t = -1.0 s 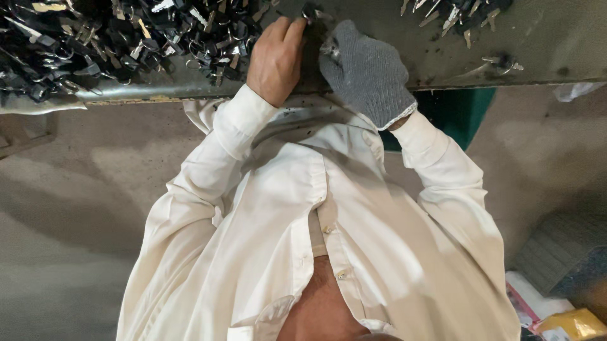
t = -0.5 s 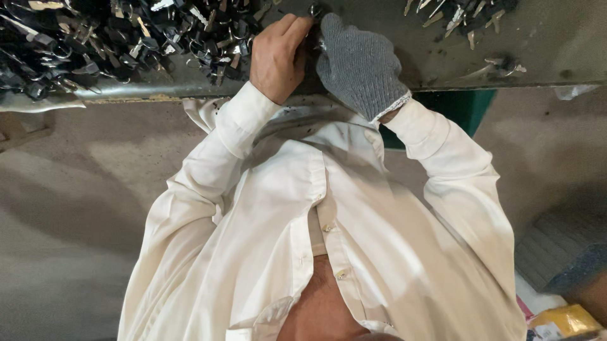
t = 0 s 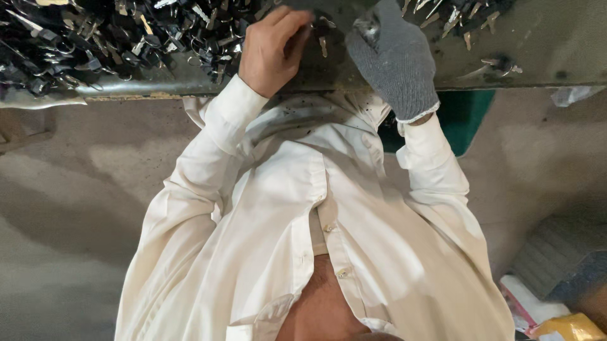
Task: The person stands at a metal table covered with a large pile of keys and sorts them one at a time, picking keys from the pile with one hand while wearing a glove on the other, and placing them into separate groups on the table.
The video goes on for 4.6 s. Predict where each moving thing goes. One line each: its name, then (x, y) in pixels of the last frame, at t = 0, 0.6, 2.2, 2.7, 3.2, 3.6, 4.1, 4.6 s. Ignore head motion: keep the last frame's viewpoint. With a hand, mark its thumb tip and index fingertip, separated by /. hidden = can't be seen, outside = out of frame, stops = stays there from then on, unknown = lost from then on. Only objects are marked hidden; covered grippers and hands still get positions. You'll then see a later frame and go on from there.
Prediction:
small metal cutting pliers: (366, 28) (352, 27) (336, 39) (385, 8) (345, 22) (327, 37) (332, 39) (356, 23)
left hand: (301, 44)/(313, 20) (319, 39)/(313, 27) (316, 45)/(321, 15) unknown
right hand: (346, 43)/(367, 14) (334, 42)/(355, 14) (326, 47)/(340, 23) (356, 21)/outside (336, 37)/(356, 11) (322, 45)/(337, 29) (322, 48)/(341, 32) (334, 43)/(355, 9)

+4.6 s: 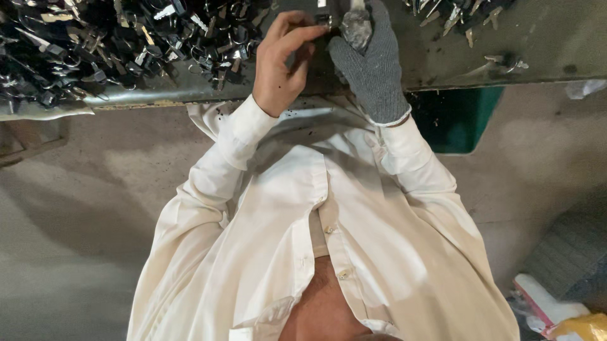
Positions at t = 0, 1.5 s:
small metal cutting pliers: (356, 25) (327, 40)
left hand: (302, 51)/(316, 19) (305, 45)/(308, 32)
right hand: (334, 45)/(354, 10) (338, 50)/(350, 31)

